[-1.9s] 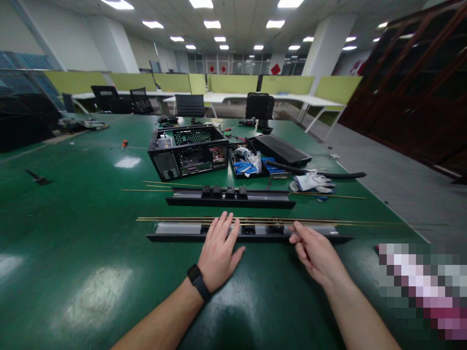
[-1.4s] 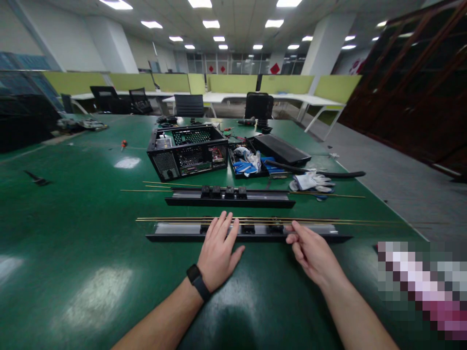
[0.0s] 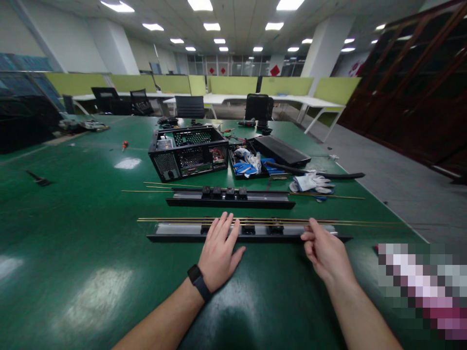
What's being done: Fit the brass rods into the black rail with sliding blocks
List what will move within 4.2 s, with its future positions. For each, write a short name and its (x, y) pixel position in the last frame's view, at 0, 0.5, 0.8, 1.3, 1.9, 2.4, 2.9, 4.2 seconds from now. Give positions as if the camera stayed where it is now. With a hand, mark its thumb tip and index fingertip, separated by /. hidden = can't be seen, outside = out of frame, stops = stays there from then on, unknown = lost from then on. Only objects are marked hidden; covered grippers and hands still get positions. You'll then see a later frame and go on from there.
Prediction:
thin brass rod: (320, 223) (311, 222) (325, 223) (326, 223) (327, 223) (306, 223) (303, 222) (326, 223)
right hand: (309, 218)/(307, 227) (301, 220)/(301, 228) (313, 218)/(311, 227) (315, 220)/(314, 227) (319, 221)/(318, 226) (295, 222)/(291, 228) (293, 221)/(289, 229) (316, 222)/(315, 226)

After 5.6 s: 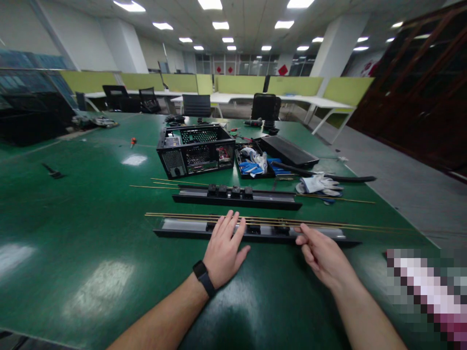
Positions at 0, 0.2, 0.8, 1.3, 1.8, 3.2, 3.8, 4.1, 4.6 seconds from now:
thin brass rod: (313, 226) (313, 225) (340, 228) (319, 226) (323, 226) (319, 226) (328, 227) (340, 228) (315, 227)
right hand: (302, 224)/(298, 230) (301, 225)/(298, 230) (330, 225)/(329, 230) (307, 224)/(306, 229) (311, 222)/(310, 229) (307, 223)/(307, 229) (315, 224)/(315, 229) (329, 226)/(328, 230) (304, 225)/(301, 230)

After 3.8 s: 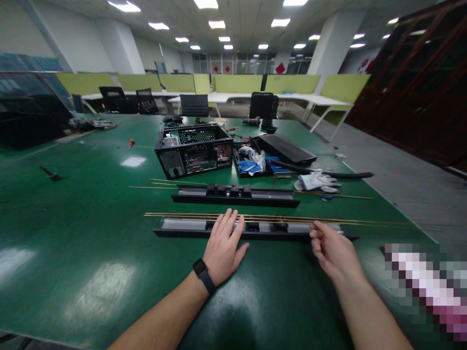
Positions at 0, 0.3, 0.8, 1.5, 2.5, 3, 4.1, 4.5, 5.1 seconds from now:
thin brass rod: (325, 223) (337, 223) (312, 222) (321, 222) (312, 222) (324, 222) (314, 221) (318, 222) (336, 223)
right hand: (313, 220)/(313, 225) (326, 221)/(326, 225) (301, 221)/(299, 226) (310, 220)/(308, 224) (300, 221)/(296, 226) (312, 219)/(311, 224) (300, 220)/(296, 226) (305, 220)/(302, 225) (327, 220)/(325, 225)

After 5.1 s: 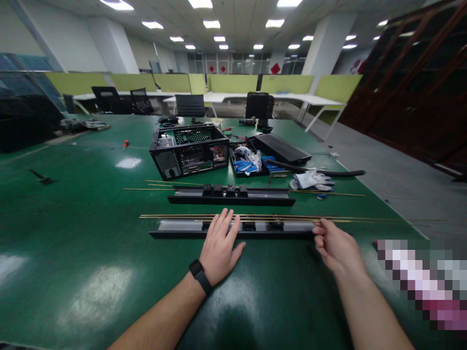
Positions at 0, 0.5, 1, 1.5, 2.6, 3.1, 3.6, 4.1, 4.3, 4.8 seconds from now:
thin brass rod: (330, 221) (307, 220) (319, 220) (331, 221) (307, 221) (332, 221) (308, 220) (304, 221) (310, 219) (315, 220)
right hand: (321, 218)/(319, 223) (295, 219)/(291, 225) (308, 218)/(306, 223) (322, 219)/(320, 222) (294, 221)/(290, 224) (321, 218)/(320, 223) (295, 220)/(290, 224) (293, 220)/(290, 225) (298, 218)/(296, 225) (303, 217)/(300, 224)

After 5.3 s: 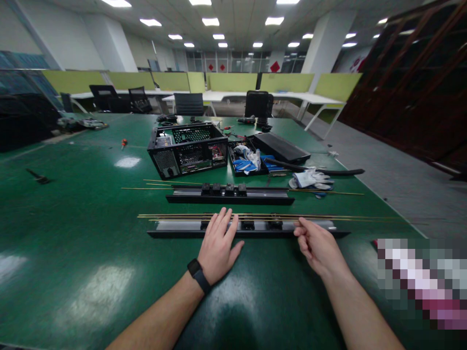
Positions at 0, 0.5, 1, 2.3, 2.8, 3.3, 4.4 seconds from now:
thin brass rod: (311, 219) (335, 219) (305, 219) (333, 219) (328, 219) (322, 219) (304, 217)
right hand: (300, 217)/(297, 222) (326, 216)/(326, 222) (296, 219)/(292, 223) (324, 215)/(324, 222) unknown

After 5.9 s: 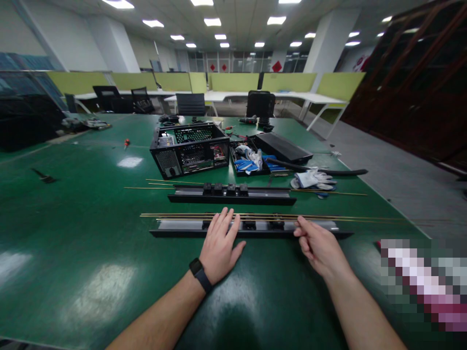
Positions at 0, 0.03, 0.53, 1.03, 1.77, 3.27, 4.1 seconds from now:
thin brass rod: (310, 219) (310, 219) (328, 220) (311, 219) (337, 219) hidden (309, 219)
right hand: (299, 217)/(299, 224) (298, 217)/(298, 224) (318, 216)/(319, 222) (301, 217)/(301, 223) (329, 216)/(329, 222) unknown

